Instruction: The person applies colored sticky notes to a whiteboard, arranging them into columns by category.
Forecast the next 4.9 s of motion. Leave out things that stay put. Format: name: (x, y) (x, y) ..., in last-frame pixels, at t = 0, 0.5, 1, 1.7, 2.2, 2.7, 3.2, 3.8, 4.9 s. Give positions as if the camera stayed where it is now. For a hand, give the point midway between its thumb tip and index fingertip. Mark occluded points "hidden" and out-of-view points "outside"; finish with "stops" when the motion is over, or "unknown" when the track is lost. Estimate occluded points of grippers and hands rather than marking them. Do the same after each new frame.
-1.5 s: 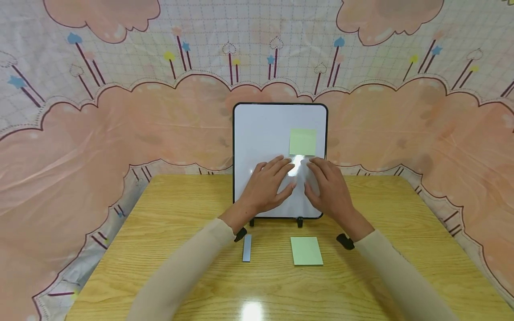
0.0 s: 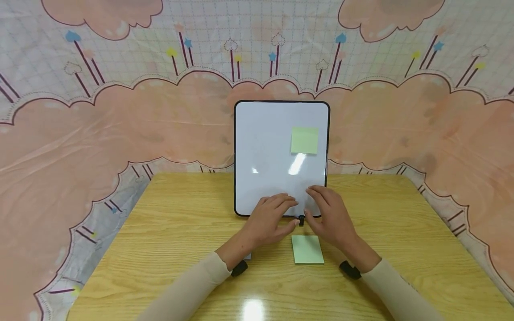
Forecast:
left hand: (293, 213) (295, 223) (296, 233) (296, 244) (293, 249) (295, 252) (298, 252) (297, 247) (306, 268)
right hand: (301, 200) (299, 208) (299, 216) (303, 234) (300, 250) (301, 253) (301, 252) (300, 248) (300, 246)

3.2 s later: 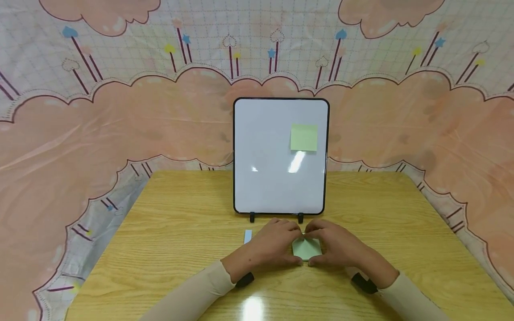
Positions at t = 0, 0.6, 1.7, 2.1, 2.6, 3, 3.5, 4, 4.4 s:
light green square sticky note: (307, 247) (306, 246) (306, 240) (306, 240) (306, 239) (306, 239) (304, 236) (304, 233) (305, 231)
left hand: (298, 250) (297, 245) (305, 266) (299, 265) (297, 264) stops
right hand: (301, 250) (299, 246) (299, 244) (300, 243) (301, 244) (301, 244) (301, 239) (302, 235) (302, 233)

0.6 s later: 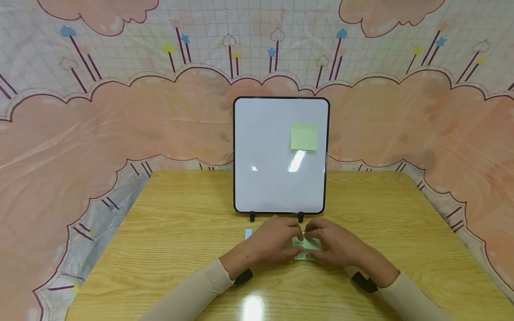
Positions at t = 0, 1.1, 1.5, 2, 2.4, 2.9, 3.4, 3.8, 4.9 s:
light green square sticky note: (307, 246) (307, 239) (306, 239) (307, 239) (307, 239) (305, 236) (305, 232) (305, 230) (305, 226)
left hand: (298, 245) (306, 266) (300, 265) (298, 264) stops
right hand: (300, 245) (300, 243) (301, 243) (301, 243) (302, 244) (301, 238) (302, 235) (303, 233) (301, 226)

